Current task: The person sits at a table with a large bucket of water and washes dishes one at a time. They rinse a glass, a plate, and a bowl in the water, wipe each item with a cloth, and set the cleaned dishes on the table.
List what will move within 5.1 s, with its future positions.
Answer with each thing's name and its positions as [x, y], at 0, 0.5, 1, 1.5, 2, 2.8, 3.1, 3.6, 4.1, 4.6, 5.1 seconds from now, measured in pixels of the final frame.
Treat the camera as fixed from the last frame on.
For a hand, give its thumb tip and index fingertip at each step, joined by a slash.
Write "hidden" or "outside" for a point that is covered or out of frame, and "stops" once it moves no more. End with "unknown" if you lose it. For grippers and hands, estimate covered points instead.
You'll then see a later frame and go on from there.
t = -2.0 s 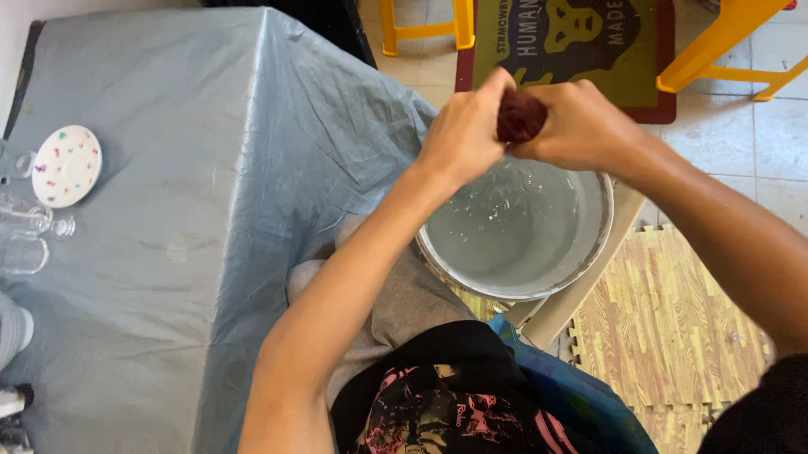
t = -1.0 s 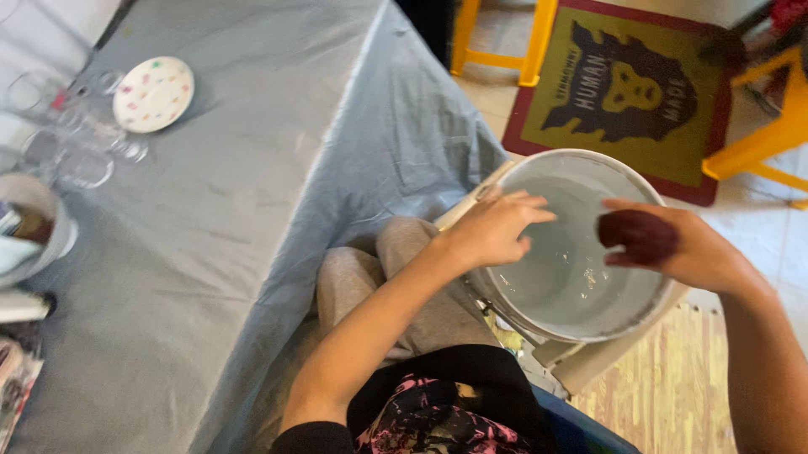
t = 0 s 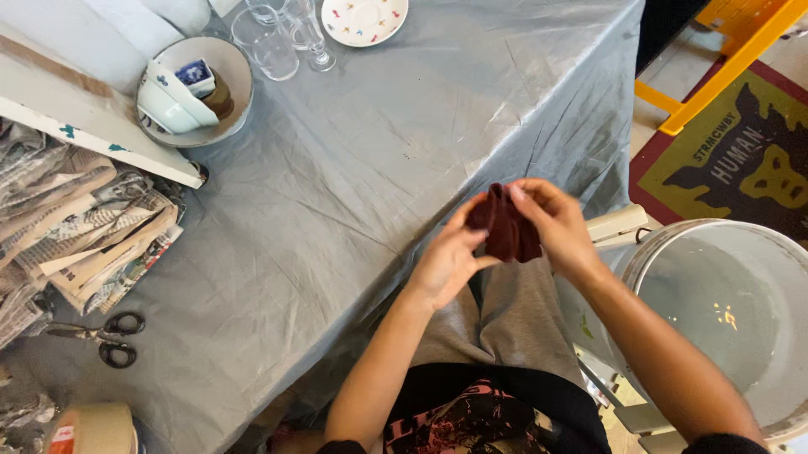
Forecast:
dark red cloth: [505, 227] [470, 258] [505, 250] [499, 254] [409, 179] [352, 208] [353, 201] [348, 223] stops
left hand: [478, 226]/[486, 197] [468, 231]/[459, 243] [469, 253]/[439, 254] [463, 260]/[452, 235] [268, 192]/[248, 164] [234, 257]/[223, 229] [334, 236]/[321, 200] [521, 286]/[528, 260] [687, 311]/[731, 310] [615, 319]/[616, 311] [619, 319]/[626, 310]
right hand: [520, 192]/[510, 187] [494, 264]/[481, 217] [554, 247]/[550, 206] [548, 241]/[531, 217] [544, 123]/[543, 103] [419, 154]/[417, 144] [416, 218]/[408, 167] [614, 265]/[605, 227] [695, 346]/[684, 343] [613, 295]/[619, 291] [619, 288]/[625, 281]

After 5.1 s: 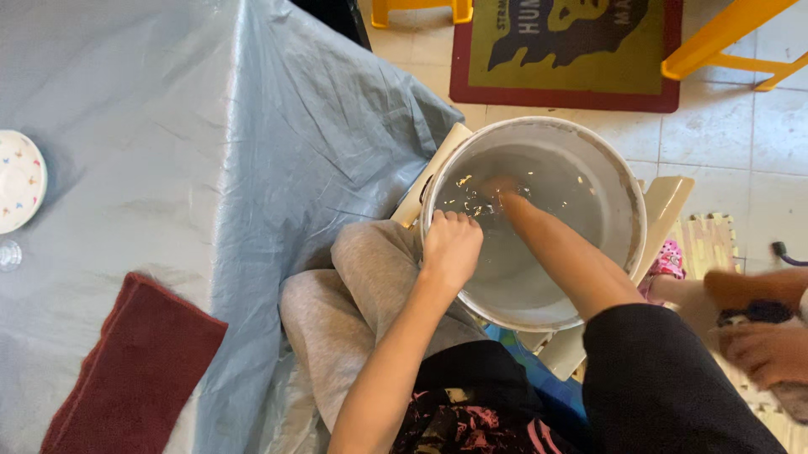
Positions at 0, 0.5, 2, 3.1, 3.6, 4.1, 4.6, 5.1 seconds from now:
blue and white patterned bowl: hidden [487, 202] [500, 216] [479, 237] [481, 228] [488, 239] [485, 249] [483, 250]
left hand: [462, 243]/[463, 231] [470, 231]/[464, 208] [484, 210]/[482, 201] [484, 206]/[475, 199] [480, 204]/[473, 206] [475, 218]/[469, 209] [474, 209]/[472, 206] [471, 212]/[464, 205]
right hand: [474, 198]/[477, 186] [507, 231]/[494, 223] [489, 251]/[480, 234] [476, 259]/[479, 241] [484, 249]/[478, 231] [504, 254]/[494, 244] [497, 267]/[470, 243] [500, 264]/[482, 243]

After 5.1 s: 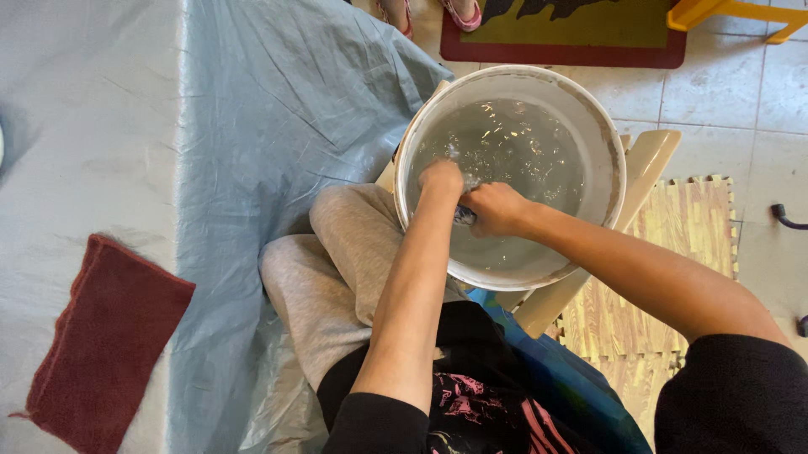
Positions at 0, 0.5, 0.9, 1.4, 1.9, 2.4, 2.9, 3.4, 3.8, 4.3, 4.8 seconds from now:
blue and white patterned bowl: [465, 212] [470, 190] [469, 195] [470, 187] [479, 174] [481, 170] [477, 167] [475, 166] [467, 184] [465, 187] [479, 175]
left hand: [454, 173]/[448, 166] [461, 178]/[461, 165] [470, 168]/[464, 161] [462, 169]/[454, 156] [478, 142]/[469, 142] [486, 111]/[461, 134] [463, 115]/[450, 140] [481, 123]/[444, 143] [463, 166]/[460, 166] [452, 164]/[446, 157] [462, 167]/[461, 159]
right hand: [480, 225]/[463, 205] [471, 220]/[457, 196] [466, 219]/[462, 190] [469, 218]/[470, 199] [467, 202]/[471, 176] [490, 129]/[478, 138] [469, 142]/[473, 145] [457, 177]/[476, 155] [464, 212]/[466, 188] [470, 222]/[455, 200] [474, 215]/[455, 185]

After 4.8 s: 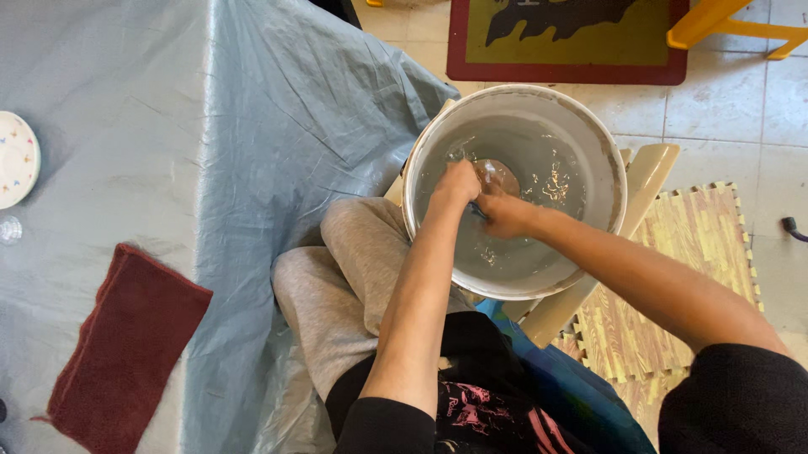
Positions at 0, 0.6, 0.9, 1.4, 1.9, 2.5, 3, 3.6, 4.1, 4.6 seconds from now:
blue and white patterned bowl: [487, 189] [491, 180] [479, 185] [491, 166] [516, 168] [536, 145] [534, 160] [537, 157] [542, 155] [544, 153]
left hand: [470, 182]/[469, 174] [477, 177]/[474, 170] [473, 172]/[467, 168] [477, 181]/[478, 155] [499, 194]/[523, 160] [476, 183]/[469, 144] [453, 193]/[464, 188] [455, 194]/[464, 190] [461, 203]/[471, 199] [458, 202]/[469, 194]
right hand: [482, 228]/[463, 199] [482, 217]/[467, 187] [481, 215]/[482, 206] [495, 209]/[480, 204] [540, 183]/[536, 125] [557, 163]/[562, 128] [561, 158]/[561, 141] [566, 155]/[567, 137] [568, 149]/[569, 137] [569, 145]/[568, 137]

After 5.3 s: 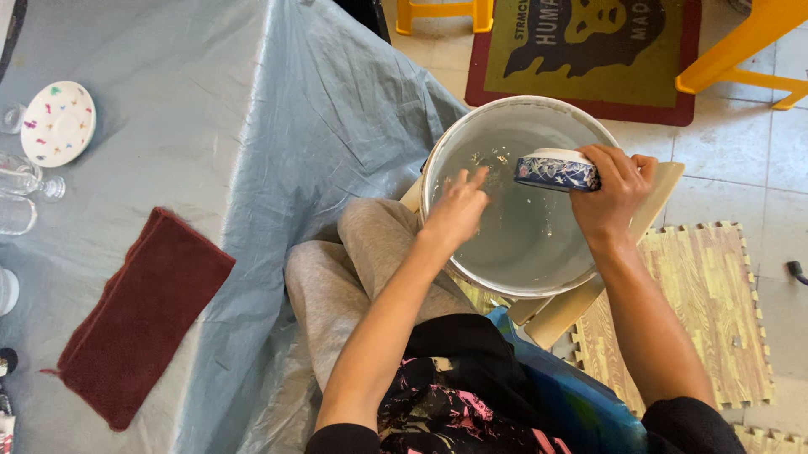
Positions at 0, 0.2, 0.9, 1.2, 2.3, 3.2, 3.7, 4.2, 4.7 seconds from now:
dark red cloth: [145, 317] [145, 317] [145, 317] [132, 328] [392, 136] [468, 190] [432, 157] [382, 162] [413, 175]
blue and white patterned bowl: [555, 170] [551, 171] [552, 174] [554, 168] [538, 147] hidden hidden [424, 167] hidden
left hand: [473, 207]/[489, 199] [478, 194]/[487, 182] [210, 191]/[179, 169] [183, 222]/[168, 226] [410, 86]/[375, 86] [546, 96]/[523, 102] [401, 152]/[401, 123] [351, 154]/[376, 139] [397, 165]/[411, 149]
right hand: [583, 165]/[580, 158] [576, 166]/[576, 158] [584, 163]/[578, 162] [574, 157]/[576, 151] [562, 150]/[559, 126] [501, 170]/[503, 146] [437, 143]/[423, 130] [521, 129]/[487, 112] [433, 231]/[416, 167]

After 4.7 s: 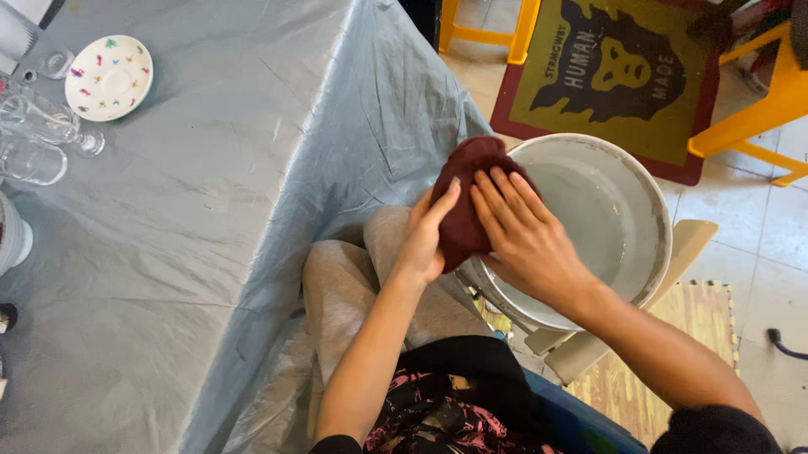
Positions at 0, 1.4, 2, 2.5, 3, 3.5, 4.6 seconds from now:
dark red cloth: [473, 202] [407, 262] [395, 247] [422, 250] [422, 253] [425, 256] [399, 266]
blue and white patterned bowl: hidden [418, 227] [417, 202] [408, 224] [407, 238] [402, 248] [378, 287]
left hand: [453, 188]/[464, 174] [347, 256]/[421, 197] [358, 254]/[392, 196] [362, 246]/[407, 196] [343, 254]/[400, 201] [391, 253]/[417, 241] [345, 254]/[393, 233]
right hand: [479, 258]/[478, 195] [462, 291]/[431, 279] [429, 271]/[404, 235] [430, 306]/[411, 266] [420, 311]/[393, 275] [427, 302]/[403, 293] [412, 337]/[380, 316]

